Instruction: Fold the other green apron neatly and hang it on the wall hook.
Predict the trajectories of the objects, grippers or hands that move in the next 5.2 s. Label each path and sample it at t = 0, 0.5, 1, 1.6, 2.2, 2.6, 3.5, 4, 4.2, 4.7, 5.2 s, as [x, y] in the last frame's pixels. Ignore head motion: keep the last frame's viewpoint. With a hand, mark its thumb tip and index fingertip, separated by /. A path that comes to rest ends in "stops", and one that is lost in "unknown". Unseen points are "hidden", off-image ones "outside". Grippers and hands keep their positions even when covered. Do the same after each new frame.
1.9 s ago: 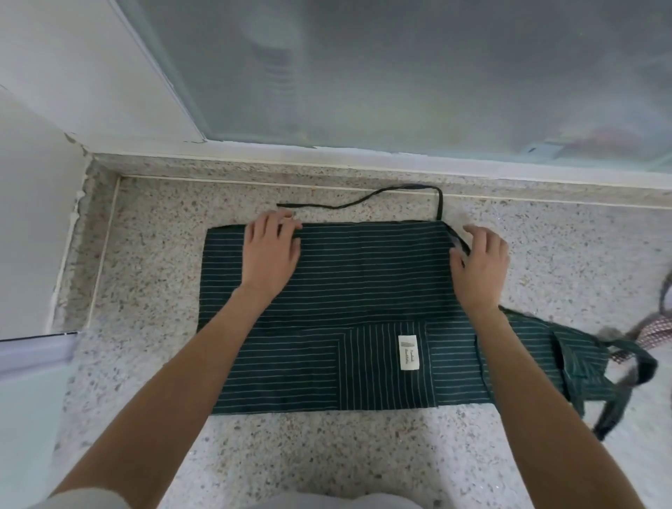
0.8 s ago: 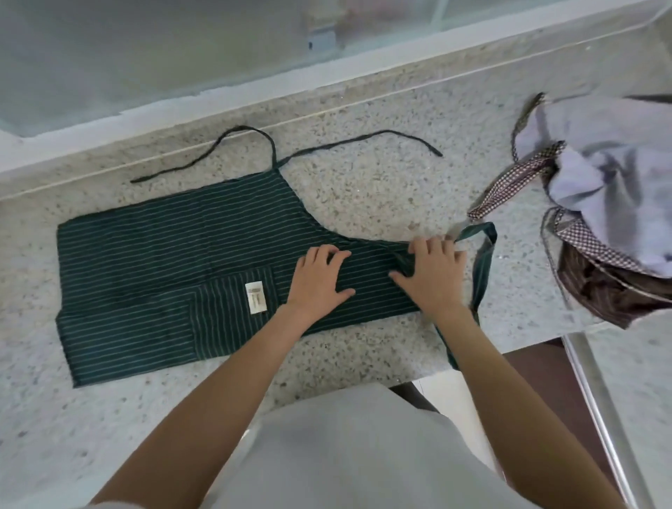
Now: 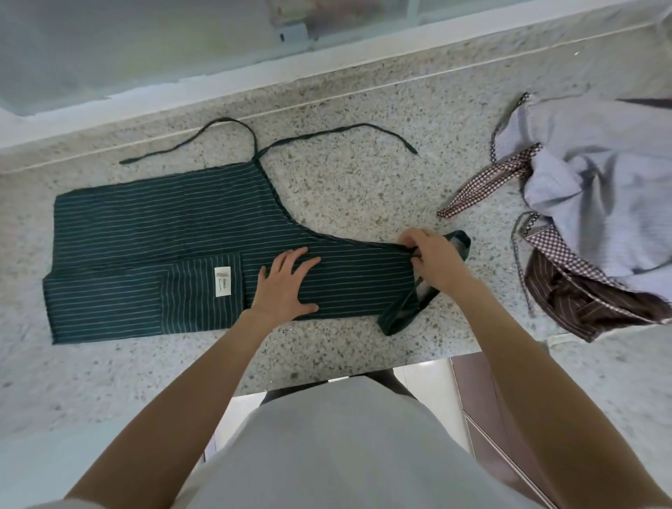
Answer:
green striped apron: [220, 262] [224, 259] [215, 264] [199, 285] [203, 233] [197, 233] [195, 250] [180, 262] [189, 259] [206, 254] [222, 254]
left hand: [319, 305]/[317, 256] [322, 297]/[320, 257] [188, 339]/[185, 315] [106, 328]/[109, 322] [90, 235]/[95, 237] [91, 239]/[93, 238] [193, 269]/[203, 238] [224, 279]/[203, 240] [229, 276]/[202, 233] [251, 268]/[223, 228] [129, 293]/[116, 275]
right hand: [416, 258]/[403, 244] [435, 272]/[421, 246] [212, 330]/[202, 315] [225, 322]/[231, 306] [215, 186]/[227, 184] [207, 181]/[225, 181] [314, 259]/[329, 251] [347, 233]/[353, 213] [359, 211]/[362, 190] [303, 238]/[309, 221] [216, 281]/[217, 254]

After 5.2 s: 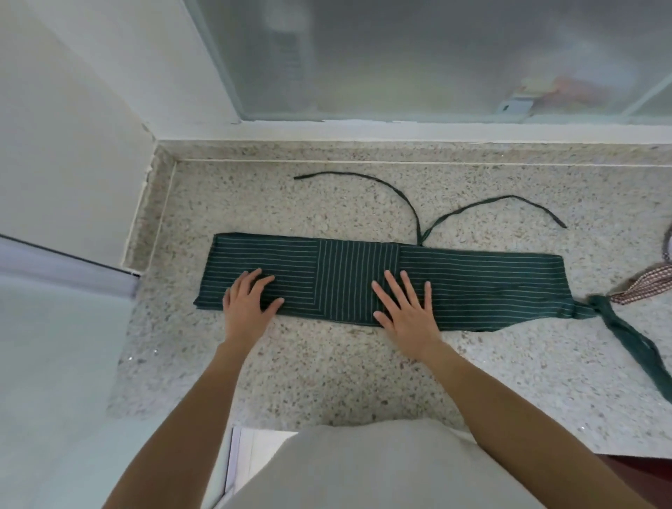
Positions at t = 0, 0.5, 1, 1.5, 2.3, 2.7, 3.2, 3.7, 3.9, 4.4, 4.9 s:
green striped apron: [383, 283] [390, 284] [425, 290] [460, 294] [475, 279] [496, 297] [497, 292] [492, 277] [478, 279] [497, 258] [484, 253]
left hand: [280, 298]/[269, 277] [240, 302]/[199, 287] [367, 266]/[362, 254] [449, 318]/[439, 282] [397, 316]/[383, 278] [397, 324]/[418, 305] [412, 307]/[430, 287] [397, 300]/[417, 283] [423, 340]/[424, 327] [473, 237]/[467, 226] [457, 209]/[448, 209]
right hand: [378, 310]/[376, 282] [398, 346]/[373, 321] [426, 314]/[419, 291] [502, 297]/[499, 286] [507, 265]/[511, 233] [575, 300]/[581, 277] [581, 299]/[579, 272] [524, 325]/[508, 295] [525, 322]/[514, 289] [521, 293]/[522, 298] [529, 284]/[529, 292]

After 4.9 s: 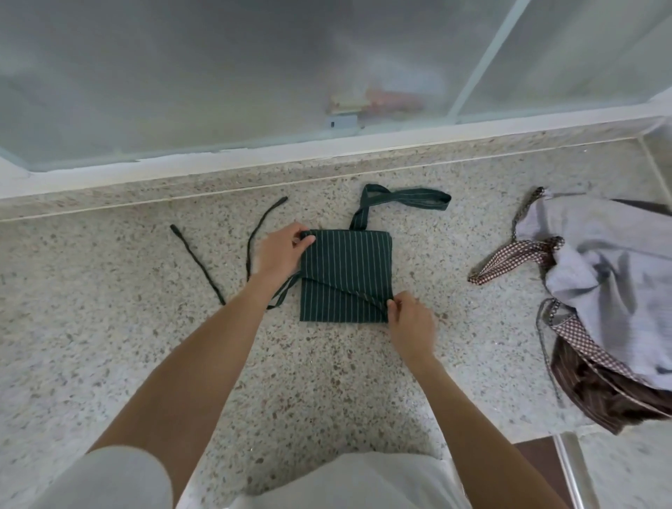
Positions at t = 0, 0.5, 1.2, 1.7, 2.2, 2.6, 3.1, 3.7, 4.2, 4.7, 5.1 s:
green striped apron: [346, 275] [352, 271] [353, 249] [332, 298] [316, 331] [316, 325] [316, 331] [320, 341] [357, 291] [332, 347] [315, 341]
left hand: [312, 234]/[307, 233] [320, 230]/[319, 219] [328, 252]/[313, 242] [303, 269]/[290, 252] [325, 361]/[314, 310] [312, 341]/[298, 306] [307, 357]/[294, 335] [313, 357]/[310, 328] [287, 350]/[301, 348] [302, 390]/[300, 379] [278, 341]/[288, 335]
right hand: [393, 299]/[396, 306] [399, 299]/[399, 286] [395, 245]/[396, 245] [372, 310]/[375, 310] [327, 332]/[325, 317] [326, 334]/[322, 310] [335, 347]/[334, 323] [333, 353]/[331, 327] [361, 310]/[367, 297] [350, 351]/[343, 318] [328, 389]/[321, 335]

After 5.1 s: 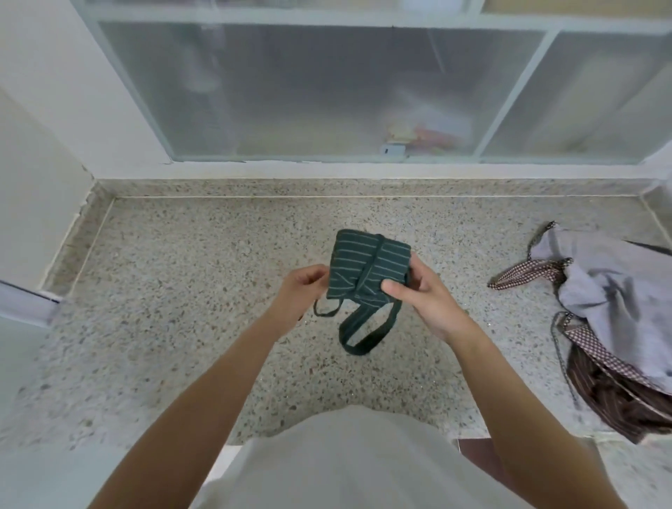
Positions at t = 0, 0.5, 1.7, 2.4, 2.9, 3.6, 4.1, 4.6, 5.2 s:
green striped apron: [369, 269] [383, 251] [351, 265] [360, 261] [368, 265] [346, 283] [343, 288] [338, 295] [330, 292]
left hand: [337, 277]/[343, 276] [347, 289]/[362, 299] [334, 274]/[336, 267] [332, 292]/[333, 290] [325, 292]/[321, 294] [306, 262]/[317, 262] [323, 288]/[326, 286] [320, 289]/[322, 286] [305, 292]/[305, 288]
right hand: [380, 285]/[377, 252] [394, 259]/[392, 239] [350, 256]/[358, 274] [352, 276]/[346, 273] [366, 286]/[353, 273] [327, 272]/[335, 284] [336, 287]/[325, 276] [329, 282]/[327, 283] [323, 289]/[319, 287]

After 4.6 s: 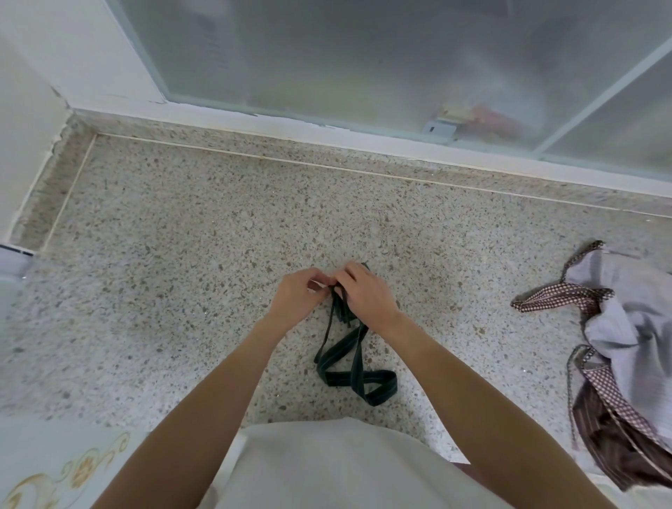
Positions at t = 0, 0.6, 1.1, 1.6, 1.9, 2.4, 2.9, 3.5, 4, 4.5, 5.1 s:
green striped apron: [346, 297] [338, 292] [335, 295] [331, 302] [329, 304] [327, 307] [336, 338] outside outside hidden hidden
left hand: [327, 288]/[330, 283] [310, 289]/[311, 282] [305, 292]/[309, 293] [292, 304]/[297, 304] [284, 304]/[287, 303] [323, 368]/[341, 367] [386, 385]/[393, 378] outside unknown
right hand: [338, 282]/[336, 281] [331, 288]/[326, 285] [330, 290]/[328, 284] [338, 284]/[358, 277] [344, 287]/[365, 286] [372, 385]/[362, 375] [446, 465]/[452, 460] outside unknown

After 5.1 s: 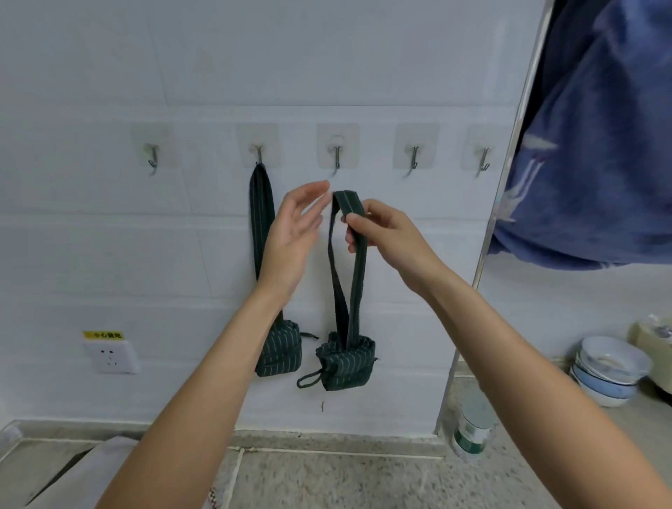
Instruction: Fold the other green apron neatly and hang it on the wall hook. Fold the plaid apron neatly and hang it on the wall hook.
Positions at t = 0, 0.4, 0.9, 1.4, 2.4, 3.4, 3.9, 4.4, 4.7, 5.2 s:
green striped apron: [345, 359] [353, 342] [323, 341] [329, 344] [337, 356] hidden hidden [270, 401] hidden hidden
lilac plaid apron with checkered trim: [89, 481] [89, 481] [89, 481] [89, 481] [89, 481] outside outside outside outside hidden
left hand: [323, 228]/[324, 190] [329, 182]/[322, 179] [330, 184]/[322, 176] [338, 265]/[332, 253] [326, 347]/[321, 330] outside outside outside unknown
right hand: [352, 217]/[347, 228] [351, 151]/[349, 167] [348, 165]/[352, 190] [347, 281]/[346, 285] [353, 355]/[356, 337] outside/[105, 493] [133, 463]/[120, 468] outside outside unknown

